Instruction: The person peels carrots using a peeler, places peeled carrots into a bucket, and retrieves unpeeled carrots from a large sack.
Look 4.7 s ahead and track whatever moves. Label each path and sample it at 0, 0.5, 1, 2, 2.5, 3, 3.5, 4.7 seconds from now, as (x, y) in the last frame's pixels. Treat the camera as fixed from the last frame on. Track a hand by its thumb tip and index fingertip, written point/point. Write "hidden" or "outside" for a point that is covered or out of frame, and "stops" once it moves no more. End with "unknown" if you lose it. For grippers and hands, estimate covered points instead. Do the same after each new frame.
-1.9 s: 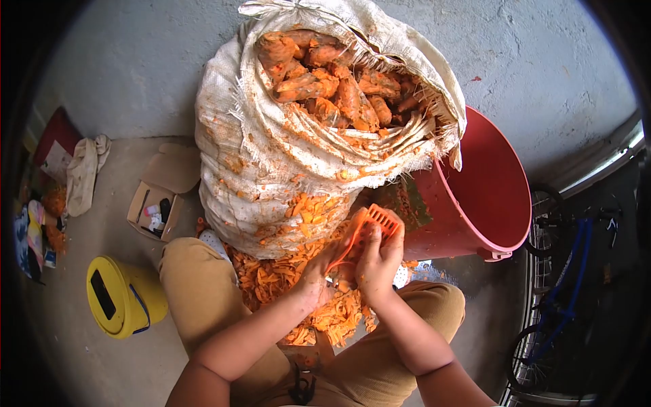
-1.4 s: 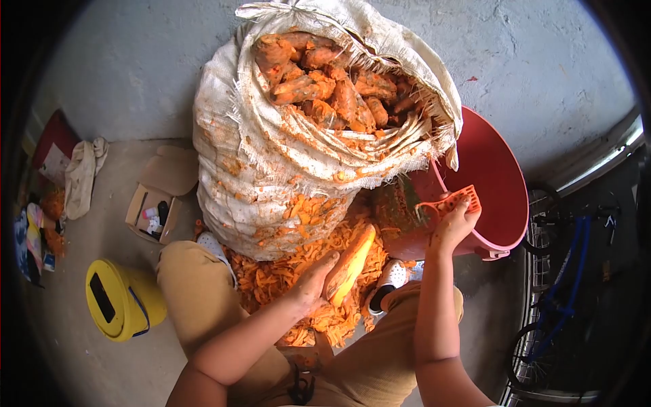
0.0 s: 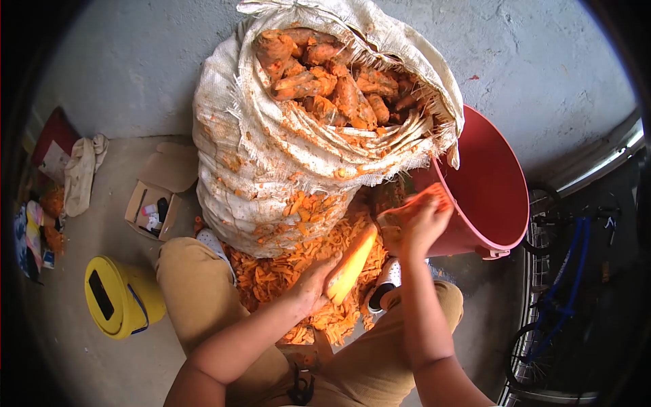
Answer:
orange plastic peeler: (415, 211) (413, 210) (359, 248) (444, 204) (414, 216) (412, 214) (416, 213) (405, 210)
partly peeled carrot: (351, 264) (351, 264) (341, 255) (350, 273) (347, 274) (351, 282) (344, 262) (341, 261)
left hand: (336, 252)/(355, 262) (334, 253)/(349, 261) (337, 243)/(353, 247) (337, 256)/(359, 273) (338, 251)/(366, 275) (343, 267)/(365, 292) (336, 250)/(351, 263) (326, 247)/(344, 255)
right hand: (438, 195)/(435, 192) (433, 195)/(433, 190) (373, 230)/(375, 214) (463, 192)/(458, 188) (435, 196)/(428, 193) (425, 190)/(417, 187) (432, 194)/(426, 191) (426, 195)/(422, 190)

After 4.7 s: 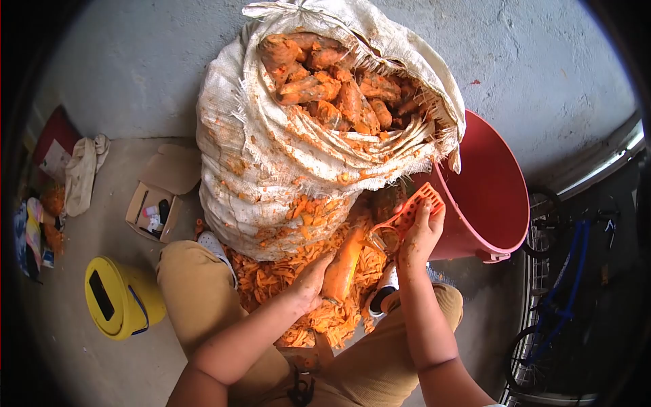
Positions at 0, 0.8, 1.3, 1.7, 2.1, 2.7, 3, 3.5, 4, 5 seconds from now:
orange plastic peeler: (408, 215) (400, 224) (400, 208) (395, 214) (423, 205) (424, 203) (391, 215) (393, 217) (353, 246) (366, 239)
partly peeled carrot: (344, 265) (337, 260) (351, 271) (350, 277) (356, 275) (361, 268) (356, 271) (337, 264) (336, 262) (331, 260)
left hand: (329, 251)/(346, 259) (327, 244)/(345, 248) (343, 253)/(355, 261) (343, 261)/(351, 263) (353, 269)/(354, 269) (358, 294)/(356, 268) (358, 291)/(354, 268) (332, 252)/(345, 257) (334, 241)/(354, 247) (322, 238)/(345, 237)
right hand: (428, 200)/(424, 195) (410, 208)/(407, 197) (415, 193)/(414, 189) (411, 193)/(405, 188) (439, 189)/(432, 188) (437, 189)/(434, 188) (404, 201)/(403, 196) (409, 201)/(402, 198) (364, 226)/(364, 216) (385, 217)/(377, 212)

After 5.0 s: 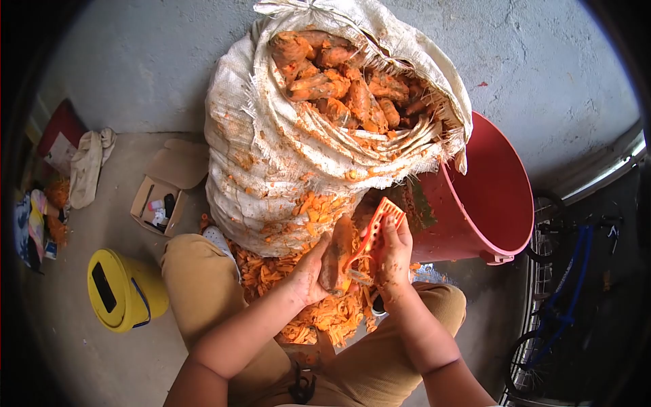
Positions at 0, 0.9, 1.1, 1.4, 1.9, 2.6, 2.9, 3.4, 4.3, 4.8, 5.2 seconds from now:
orange plastic peeler: (372, 236) (375, 242) (363, 248) (398, 211) (372, 243) (421, 210) (376, 238) (402, 211) (419, 217) (359, 246) (389, 225)
partly peeled carrot: (337, 256) (339, 258) (343, 255) (353, 272) (340, 254) (354, 273) (346, 268) (355, 275) (341, 261) (345, 253) (336, 247)
left hand: (328, 234)/(351, 233) (339, 238)/(362, 240) (348, 239)/(366, 240) (347, 253)/(365, 266) (338, 239)/(359, 238) (348, 255)/(368, 269) (344, 244)/(364, 248) (351, 252)/(370, 265) (335, 245)/(354, 255) (341, 239)/(361, 243) (332, 231)/(356, 231)
right hand: (391, 215)/(384, 210) (394, 219)/(389, 210) (375, 231)/(380, 216) (411, 200)/(410, 194) (386, 227)/(388, 212) (439, 199)/(436, 196) (391, 222)/(391, 209) (414, 199)/(414, 194) (438, 204)/(436, 197) (370, 231)/(372, 218) (409, 210)/(407, 209)

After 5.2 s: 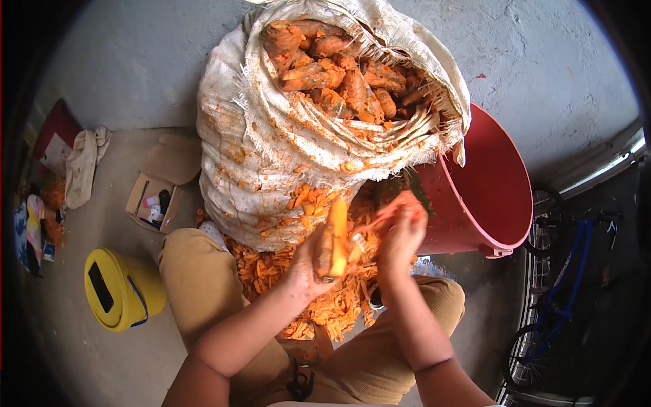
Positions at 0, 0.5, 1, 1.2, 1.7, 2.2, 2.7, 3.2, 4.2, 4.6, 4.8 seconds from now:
orange plastic peeler: (387, 218) (362, 231) (440, 202) (430, 206) (390, 219) (376, 223) (356, 237) (358, 230) (381, 217) (406, 206) (428, 211)
partly peeled carrot: (332, 241) (334, 247) (346, 259) (339, 253) (344, 248) (343, 250) (340, 251) (340, 246) (344, 240) (208, 343) (208, 343)
left hand: (327, 225)/(352, 225) (334, 227)/(353, 229) (338, 238)/(362, 251) (328, 231)/(355, 246) (347, 250)/(358, 240) (342, 235)/(359, 235) (338, 232)/(358, 235) (342, 223)/(363, 227) (330, 231)/(349, 226) (345, 260)/(349, 263) (337, 243)/(346, 251)
right hand: (407, 203)/(404, 202) (378, 210)/(376, 198) (463, 190)/(460, 186) (454, 190)/(451, 180) (410, 199)/(403, 193) (389, 203)/(383, 197) (365, 219)/(368, 207) (371, 210)/(371, 201) (400, 204)/(393, 202) (426, 196)/(423, 191) (449, 200)/(445, 196)

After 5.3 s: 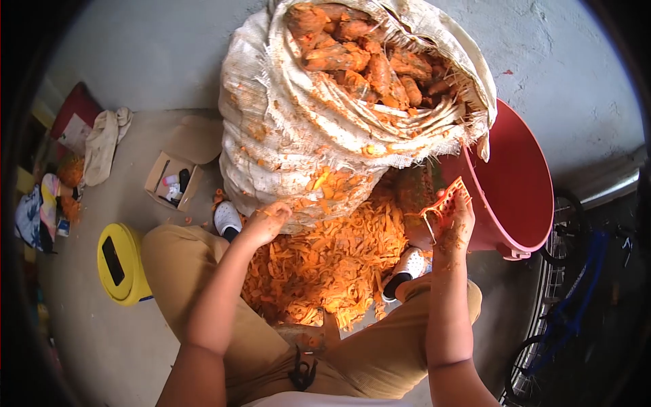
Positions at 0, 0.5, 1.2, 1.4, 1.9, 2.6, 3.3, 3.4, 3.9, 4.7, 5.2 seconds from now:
orange plastic peeler: (445, 207) (427, 209) (422, 220) (416, 220) (403, 237) (388, 246) (409, 230) (409, 224) (449, 229) (447, 234) (446, 234)
partly peeled carrot: (215, 322) (215, 322) (215, 322) (215, 322) (226, 322) (234, 315) (275, 222) (388, 270) stops
left hand: (287, 212)/(287, 215) (178, 205)/(177, 199) (198, 327)/(197, 330) (212, 324)/(209, 328) (220, 313)/(219, 323) (210, 309)/(214, 312) (230, 218)/(230, 217) (258, 209)/(253, 206) (361, 253)/(357, 254) (300, 234)/(310, 229) (120, 168)/(128, 159)
right hand: (462, 190)/(456, 187) (439, 192)/(434, 188) (434, 200)/(428, 197) (425, 201)/(420, 197) (408, 219)/(405, 218) (393, 229)/(391, 227) (420, 219)/(417, 215) (420, 211)/(415, 208) (461, 214)/(454, 207) stops

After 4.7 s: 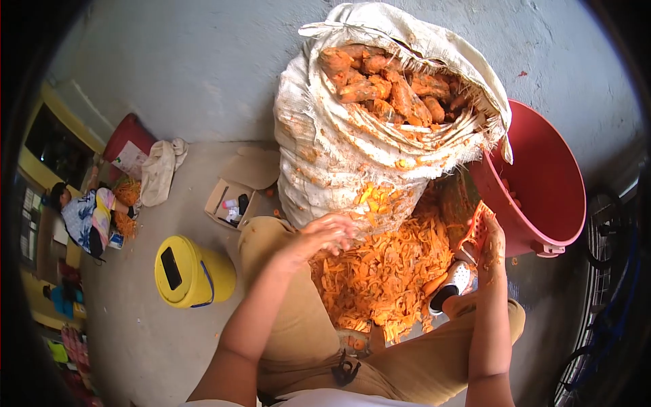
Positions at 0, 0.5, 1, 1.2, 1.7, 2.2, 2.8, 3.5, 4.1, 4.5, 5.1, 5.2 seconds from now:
orange plastic peeler: (474, 231) (474, 231) (471, 233) (469, 231) (468, 231) (465, 227) (496, 227) (508, 230) (533, 243) (531, 239) (497, 221) (487, 217)
partly peeled carrot: (434, 284) (434, 284) (434, 284) (434, 284) (434, 284) (434, 284) (434, 284) (434, 284) (434, 284) (436, 282) (432, 235) (425, 227)
left hand: (344, 228)/(353, 227) (189, 184)/(196, 178) (199, 179)/(208, 168) (233, 185)/(262, 171) (229, 177)/(253, 164) (201, 160)/(222, 142) (398, 245)/(394, 251) (432, 281)/(425, 274) (436, 292)/(429, 279) (440, 288)/(430, 287) (434, 232)/(445, 242) (428, 224)/(441, 237)
right hand: (486, 211)/(479, 209) (484, 212)/(477, 209) (481, 214)/(474, 210) (478, 211)/(472, 207) (479, 211)/(472, 208) (474, 207)/(467, 204) (509, 207)/(503, 205) (514, 223)/(512, 217) (547, 233)/(540, 230) (543, 227)/(535, 223) (509, 202)/(504, 199) (499, 198)/(493, 195)

